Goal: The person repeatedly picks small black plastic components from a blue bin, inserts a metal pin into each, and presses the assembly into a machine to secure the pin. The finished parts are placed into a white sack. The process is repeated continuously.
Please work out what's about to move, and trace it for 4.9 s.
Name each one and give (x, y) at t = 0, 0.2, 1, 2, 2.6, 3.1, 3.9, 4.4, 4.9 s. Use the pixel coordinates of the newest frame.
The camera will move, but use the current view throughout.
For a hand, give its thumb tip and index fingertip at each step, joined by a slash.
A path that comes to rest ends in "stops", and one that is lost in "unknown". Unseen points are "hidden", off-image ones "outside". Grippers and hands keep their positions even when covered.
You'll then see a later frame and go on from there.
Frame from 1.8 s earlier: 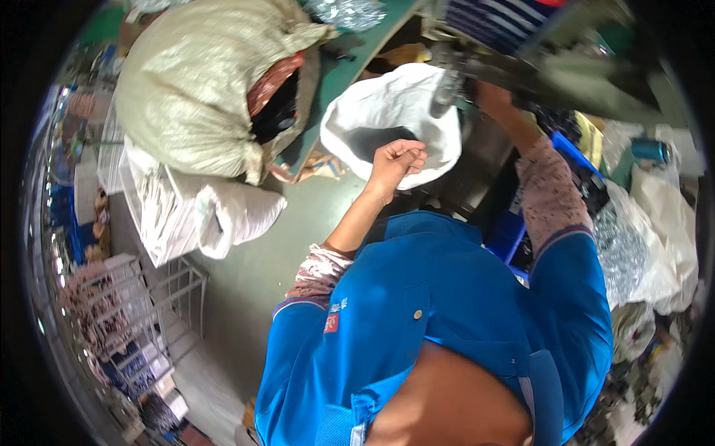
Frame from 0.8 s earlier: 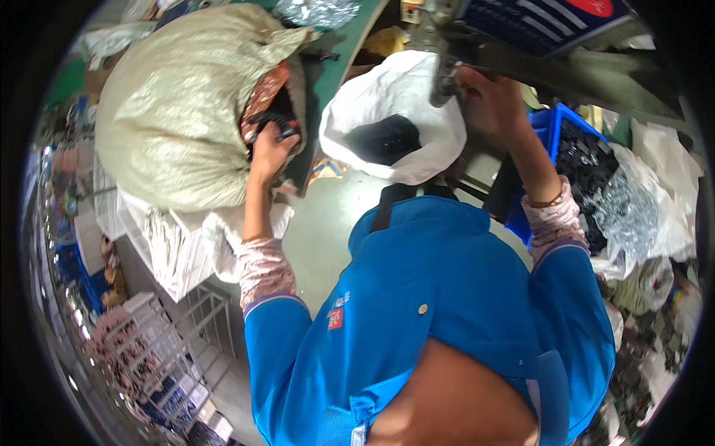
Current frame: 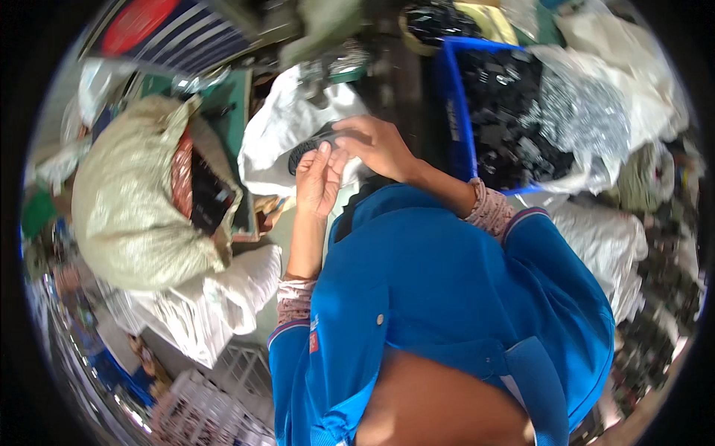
curved black plastic arm: (313, 146) (381, 141) (461, 65) (486, 124) (411, 113) (325, 150) (302, 161) (327, 184) (347, 186)
small black plastic slider: hidden hidden (489, 81) (498, 133) (444, 123) (354, 136) (338, 130) (358, 108) (351, 123)
small metal spring: hidden hidden hidden (520, 159) (460, 113) (357, 128) (324, 138) (346, 118) (350, 139)
left hand: (324, 147)/(327, 147) (389, 163)/(377, 136) (480, 81)/(478, 73) (500, 146)/(508, 121) (440, 132)/(439, 119) (361, 142)/(345, 123) (322, 145)/(319, 142) (314, 146)/(321, 144) (358, 166)/(350, 145)
right hand: (344, 146)/(340, 126) (405, 133)/(403, 119) (501, 82)/(499, 75) (528, 163)/(528, 154) (471, 117)/(466, 106) (366, 123)/(356, 118) (354, 122)/(341, 120) (369, 97)/(353, 100) (356, 108)/(348, 106)

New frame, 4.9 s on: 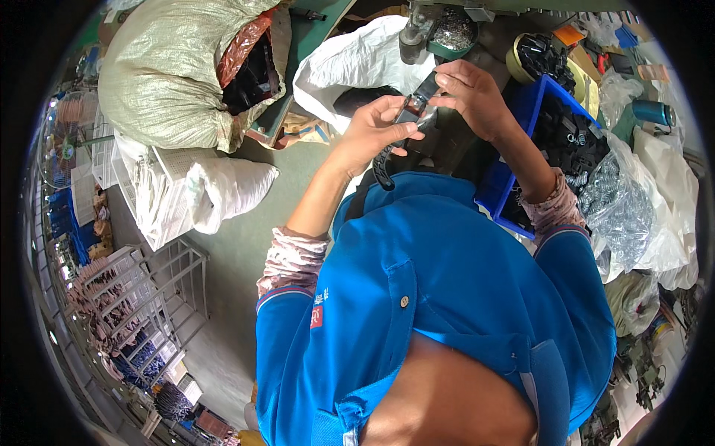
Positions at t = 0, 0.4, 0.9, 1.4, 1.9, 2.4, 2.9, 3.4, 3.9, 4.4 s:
curved black plastic arm: (392, 138) (395, 136) (413, 117) (428, 97) (412, 93) (425, 68) (406, 61) (397, 26) stops
small black plastic slider: (428, 87) (420, 102) (434, 97) (445, 84) (425, 84) (433, 64) hidden hidden hidden hidden
black plastic hinge piece: hidden hidden hidden hidden hidden (508, 59) (449, 63) (432, 35) stops
left hand: (414, 126)/(415, 105) (419, 125)/(417, 108) (437, 117)/(430, 100) (443, 107)/(419, 99) (428, 101)/(405, 101) (430, 86)/(409, 82) (405, 77)/(386, 71) (393, 36)/(409, 8) (394, 41)/(384, 30) (389, 43)/(385, 31)
right hand: (441, 76)/(432, 71) (430, 91)/(428, 87) (445, 88)/(444, 83) (459, 99)/(454, 89) (563, 79)/(566, 67) (525, 70)/(521, 52) (440, 70)/(440, 52) (429, 46)/(432, 29) (432, 47)/(439, 35) (431, 44)/(437, 35)

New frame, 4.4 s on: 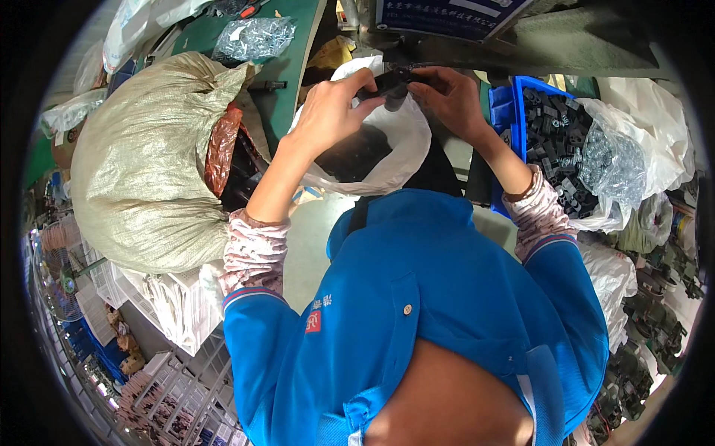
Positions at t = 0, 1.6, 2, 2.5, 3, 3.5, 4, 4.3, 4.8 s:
curved black plastic arm: (380, 87) (395, 196) (402, 208) (394, 203) (377, 201) (385, 202) (391, 203) (392, 199) (393, 197)
black plastic hinge piece: (414, 77) (402, 154) (412, 158) (406, 156) (392, 162) (396, 163) (398, 159) (402, 157) (403, 163)
left hand: (377, 102)/(368, 90) (399, 186)/(392, 198) (397, 190)/(400, 198) (393, 186)/(393, 196) (359, 186)/(385, 192) (372, 185)/(389, 185) (384, 183)/(389, 190) (390, 183)/(392, 190) (395, 187)/(392, 195)
right hand: (413, 88)/(413, 74) (382, 146)/(398, 156) (394, 141)/(418, 167) (386, 139)/(410, 163) (377, 147)/(416, 161) (381, 155)/(412, 152) (386, 152)/(401, 162) (390, 152)/(408, 159) (393, 158)/(416, 160)

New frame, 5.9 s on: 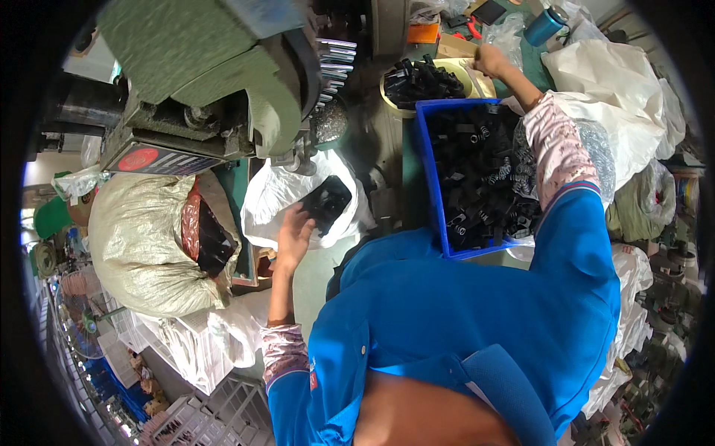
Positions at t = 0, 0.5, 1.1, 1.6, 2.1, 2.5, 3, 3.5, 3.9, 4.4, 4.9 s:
thin metal tool: (468, 65) (479, 45) (324, 182) (303, 185) (299, 180) (302, 184) (299, 185) (299, 179) (299, 181) (307, 181) (320, 173)
left hand: (311, 223)/(301, 205) (299, 176)/(299, 168) (303, 174)/(306, 169) (295, 174)/(297, 171) (296, 171)/(296, 167) (291, 166)/(297, 166) (301, 174)/(302, 166) (301, 171)/(303, 160) stops
right hand: (470, 61)/(475, 61) (482, 46)/(486, 55) (328, 193)/(324, 205) (302, 187)/(301, 190) (297, 188)/(293, 192) (298, 193)/(295, 198) (297, 189)/(292, 195) (293, 186)/(286, 191) (293, 186)/(287, 192) (304, 190)/(300, 199) (319, 195)/(320, 199)

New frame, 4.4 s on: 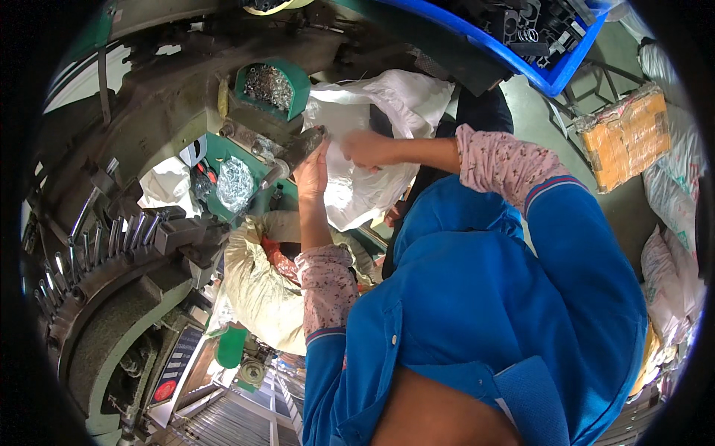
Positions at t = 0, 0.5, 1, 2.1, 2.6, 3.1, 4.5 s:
thin metal tool: (335, 139) (334, 123) hidden (360, 146) hidden hidden hidden
left hand: (320, 141)/(308, 128) (320, 141)/(306, 131) (320, 146)/(307, 131) (328, 143)/(322, 134) (340, 167)/(336, 157) (356, 175)/(350, 167) (299, 257)/(290, 259)
right hand: (342, 150)/(349, 158) (358, 138)/(362, 140) (359, 143)/(367, 148) (369, 158)/(375, 165) unknown

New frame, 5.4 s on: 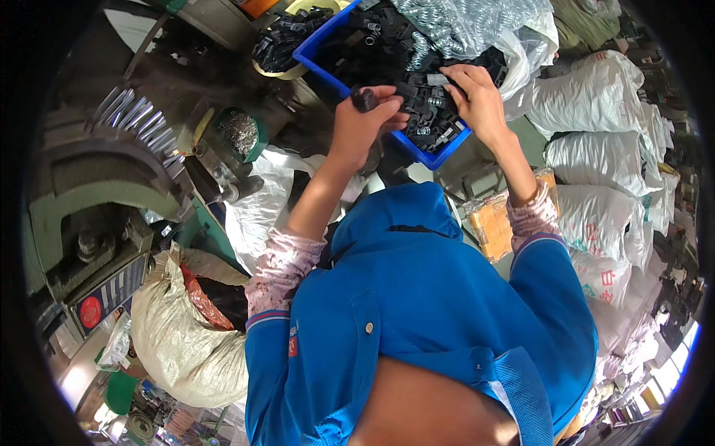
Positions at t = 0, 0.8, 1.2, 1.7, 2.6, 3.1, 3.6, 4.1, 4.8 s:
curved black plastic arm: (364, 103) (372, 113) (363, 130) (254, 214) (244, 242) (282, 240) (287, 238) (296, 232) (296, 229)
small black plastic slider: (437, 79) (394, 104) (380, 122) (271, 195) (249, 211) (261, 180) (261, 176) (258, 183) (273, 194)
small metal spring: hidden (468, 85) (382, 118) (321, 160) (247, 222) (259, 192) (268, 187) (268, 194) hidden
left hand: (396, 102)/(394, 90) (405, 113)/(398, 94) (392, 131)/(377, 116) (266, 192)/(252, 196) (247, 226)/(248, 225) (255, 226)/(261, 211) (275, 224)/(275, 210) (280, 217)/(273, 198) (281, 210)/(278, 194)
right hand: (448, 86)/(445, 65) (472, 79)/(471, 74) (402, 113)/(388, 110) (273, 191)/(260, 179) (255, 204)/(240, 205) (259, 172)/(254, 176) (254, 164)/(250, 168) (250, 170)/(249, 172) (269, 182)/(269, 177)

